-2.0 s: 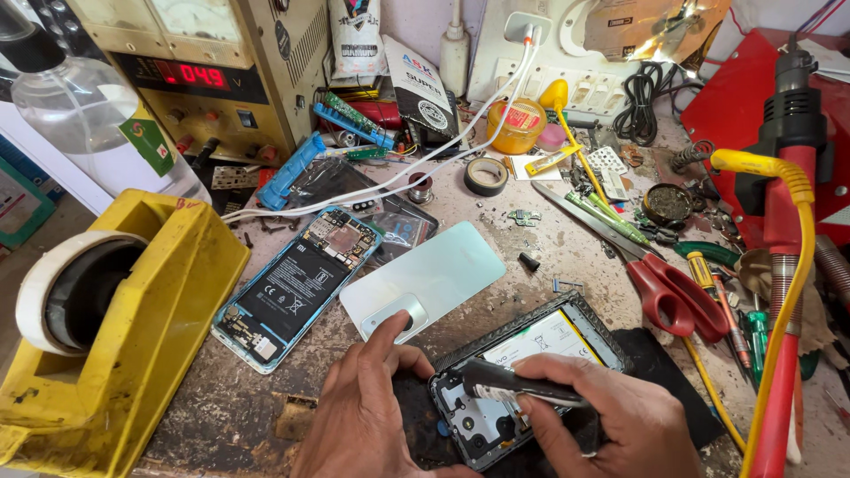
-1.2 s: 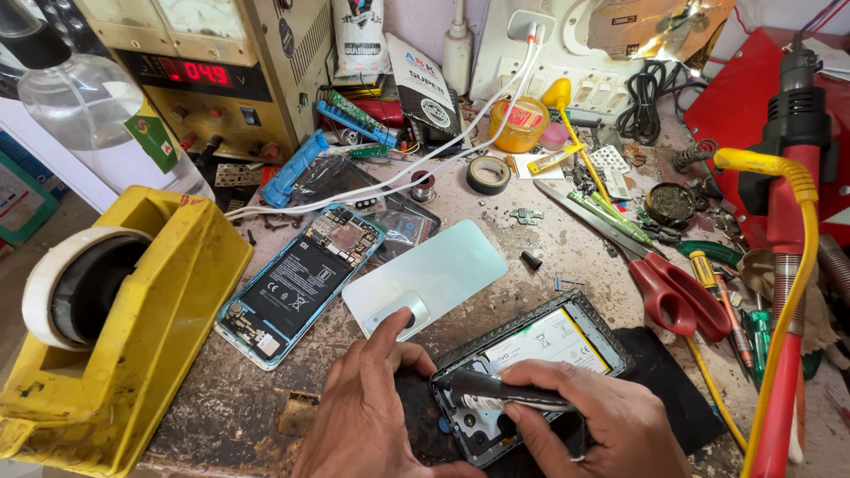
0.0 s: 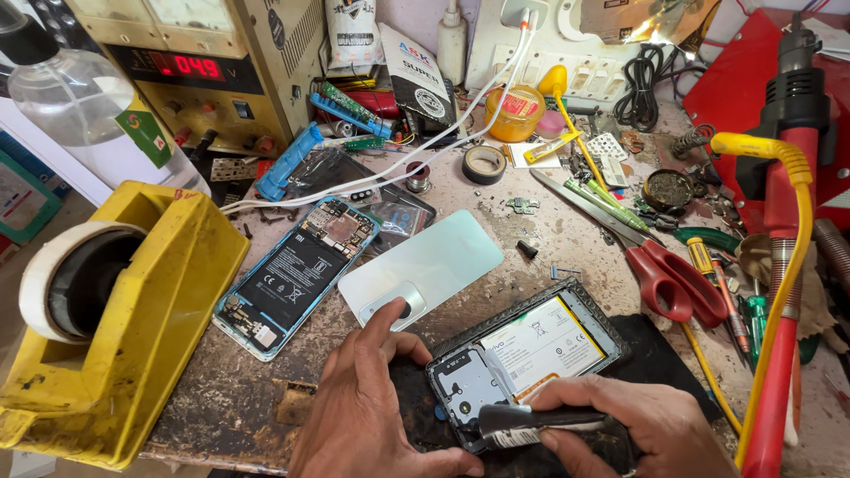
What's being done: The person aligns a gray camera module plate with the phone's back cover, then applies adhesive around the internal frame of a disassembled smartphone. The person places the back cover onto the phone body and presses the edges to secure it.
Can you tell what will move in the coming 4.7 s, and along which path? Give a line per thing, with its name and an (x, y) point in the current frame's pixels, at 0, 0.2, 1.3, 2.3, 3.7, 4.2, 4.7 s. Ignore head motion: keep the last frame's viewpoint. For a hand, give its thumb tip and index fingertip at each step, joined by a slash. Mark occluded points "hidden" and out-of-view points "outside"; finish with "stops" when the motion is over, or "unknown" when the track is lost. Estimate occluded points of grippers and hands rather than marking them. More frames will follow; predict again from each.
glue tube with black nozzle: (547, 425) (551, 435) (557, 426) (749, 355) (610, 473) outside (572, 477)
left hand: (470, 466)/(390, 298) (469, 466)/(389, 298) (462, 460)/(396, 303) (445, 435)/(384, 315) (457, 459)/(380, 324) stops
right hand: (553, 442)/(552, 400) (559, 449)/(554, 407) (566, 439)/(558, 405) (739, 365)/(730, 330) outside/(634, 468) outside outside/(612, 476)

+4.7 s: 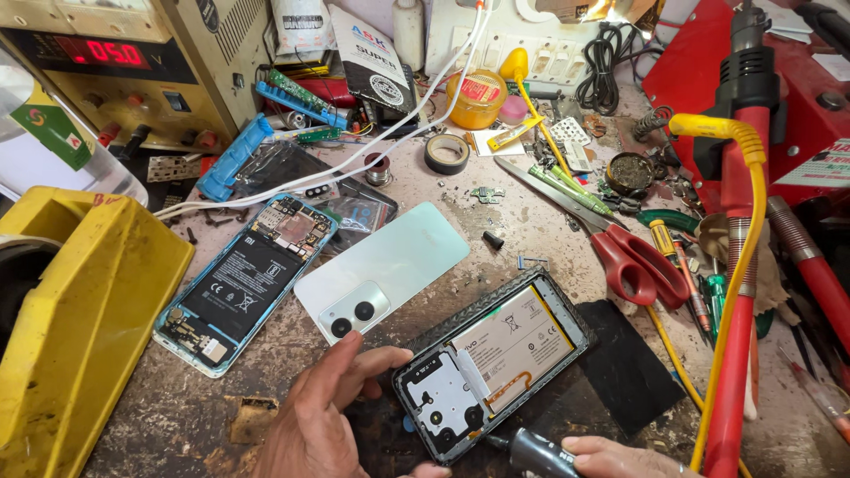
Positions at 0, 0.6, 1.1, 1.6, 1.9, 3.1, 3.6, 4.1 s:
glue tube with black nozzle: (551, 459) (618, 433) (617, 434) (627, 424) (633, 420) (662, 383) (654, 375) (681, 388)
left hand: (434, 458)/(347, 331) (426, 461)/(340, 332) (421, 458)/(338, 332) (423, 460)/(335, 335) (422, 456)/(336, 335) (421, 452)/(327, 337) stops
right hand: outside/(589, 455) (628, 446)/(635, 404) (623, 455)/(630, 406) (627, 442)/(640, 391) (633, 446)/(644, 392) (658, 403)/(669, 356) (656, 393)/(667, 351) (683, 394)/(689, 364)

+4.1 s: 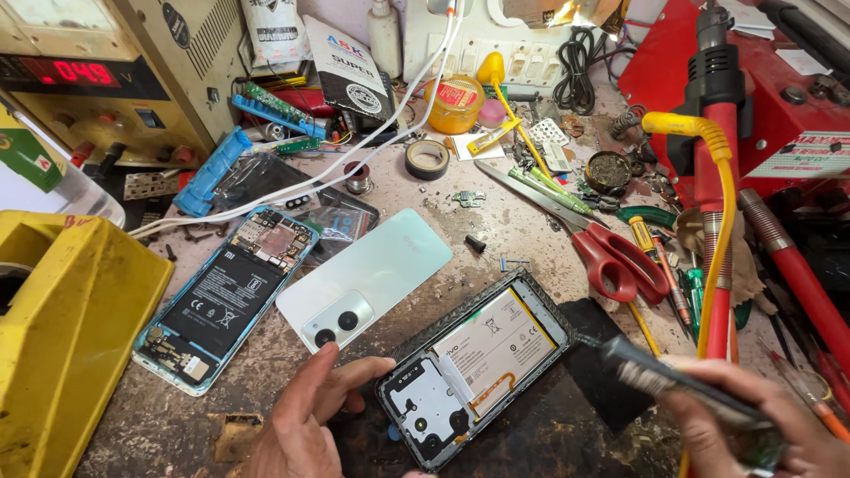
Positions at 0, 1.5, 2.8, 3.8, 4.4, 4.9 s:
glue tube with black nozzle: (671, 382) (566, 240) (566, 240) (700, 318) (622, 305) (609, 303)
left hand: (409, 457)/(320, 345) (422, 471)/(328, 347) (421, 461)/(325, 339) (403, 450)/(313, 350) (404, 450)/(312, 349) (325, 423)/(306, 349)
right hand: (673, 388)/(678, 358) (530, 413)/(524, 389) (628, 409)/(642, 378) (823, 291)/(663, 255) (627, 325)/(628, 285) (607, 315)/(611, 275)

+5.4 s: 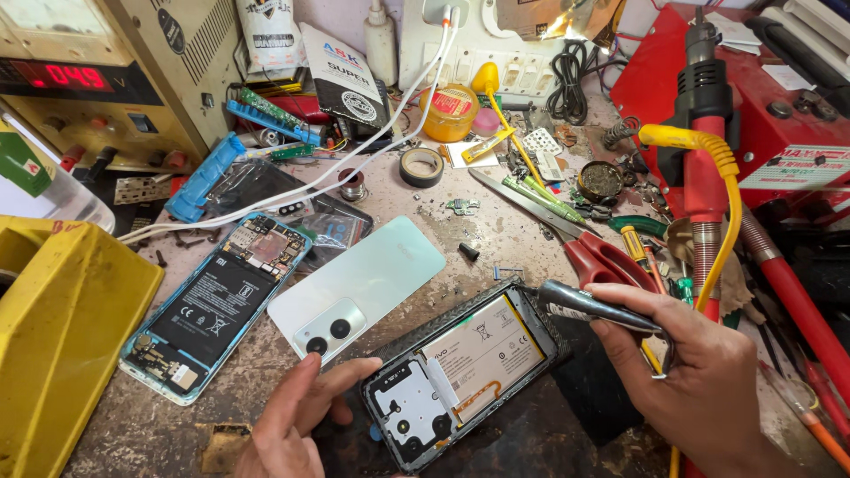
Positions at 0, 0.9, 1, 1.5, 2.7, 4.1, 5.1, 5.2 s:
glue tube with black nozzle: (600, 312) (633, 360) (637, 366) (637, 386) (563, 455) (605, 421) (596, 361) (571, 348)
left hand: (320, 428)/(299, 355) (336, 443)/(298, 355) (338, 448)/(299, 357) (339, 448)/(294, 352) (401, 465)/(299, 357) stops
right hand: (598, 321)/(604, 282) (634, 371)/(636, 333) (641, 379)/(640, 342) (640, 398)/(639, 361) (591, 477)/(579, 424) (609, 432)/(610, 397) (601, 372)/(607, 330) (580, 355)/(588, 316)

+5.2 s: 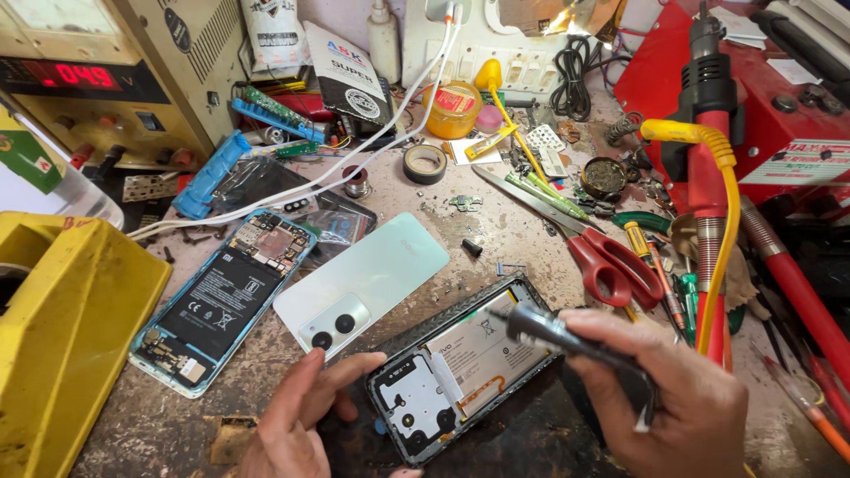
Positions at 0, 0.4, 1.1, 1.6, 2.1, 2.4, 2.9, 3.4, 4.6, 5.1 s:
glue tube with black nozzle: (574, 344) (553, 330) (555, 329) (611, 306) (607, 234) (585, 216) (557, 210) stops
pale mint phone back cover: (361, 285) (361, 285) (361, 285) (361, 285) (361, 285) (361, 285) (366, 282) (451, 259) (489, 348) (484, 351)
left hand: (407, 456)/(304, 352) (408, 455)/(312, 356) (399, 456)/(309, 352) (390, 451)/(311, 350) (405, 451)/(319, 340) (413, 450)/(320, 335) (416, 457)/(322, 326) (423, 460)/(324, 329) (370, 399)/(287, 336) (399, 392)/(291, 332)
right hand: (583, 350)/(591, 311) (564, 346)/(569, 309) (559, 342)/(565, 303) (603, 310)/(617, 277) (620, 236)/(637, 218) (597, 203)/(618, 191) (416, 252)/(412, 192) (502, 172)/(490, 158) (525, 251)/(520, 237) (518, 259)/(519, 243)

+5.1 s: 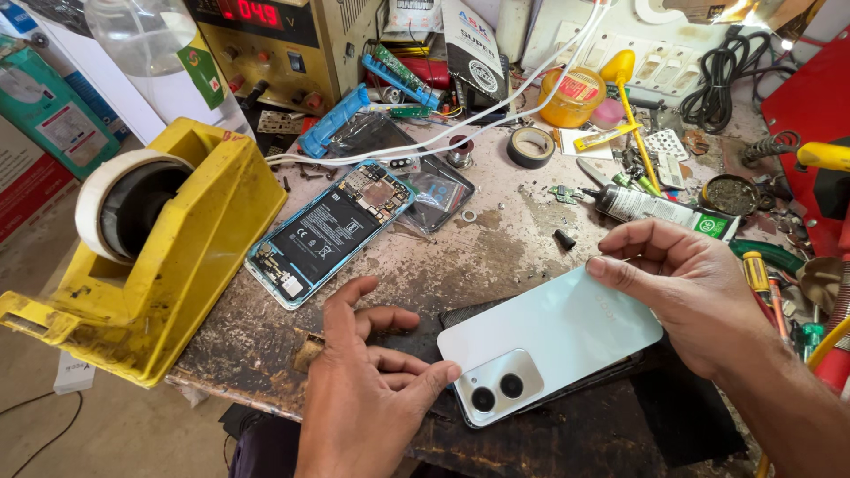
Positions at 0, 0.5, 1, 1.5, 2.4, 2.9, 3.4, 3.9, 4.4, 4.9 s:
pale mint phone back cover: (550, 340) (553, 344) (547, 348) (541, 353) (524, 358) (520, 340) (504, 336) stops
black phone body with white battery: (550, 355) (550, 355) (550, 355) (550, 355) (539, 355) (549, 339) (538, 326) (532, 324) (538, 319) (540, 317)
left hand: (452, 359)/(364, 279) (450, 359)/(363, 278) (451, 357)/(362, 278) (451, 360)/(362, 274) (408, 358)/(355, 299) (448, 358)/(356, 273) (464, 331)/(376, 238) (451, 345)/(396, 267) (466, 337)/(408, 267) (482, 337)/(408, 259)
right hand: (598, 264)/(602, 249) (605, 269)/(602, 254) (591, 279)/(597, 274) (603, 275)/(607, 272) (610, 318)/(612, 325) (582, 312)/(607, 335) (581, 325)/(574, 320) (587, 326)/(570, 315) (579, 322)/(567, 300) (562, 332)/(554, 313)

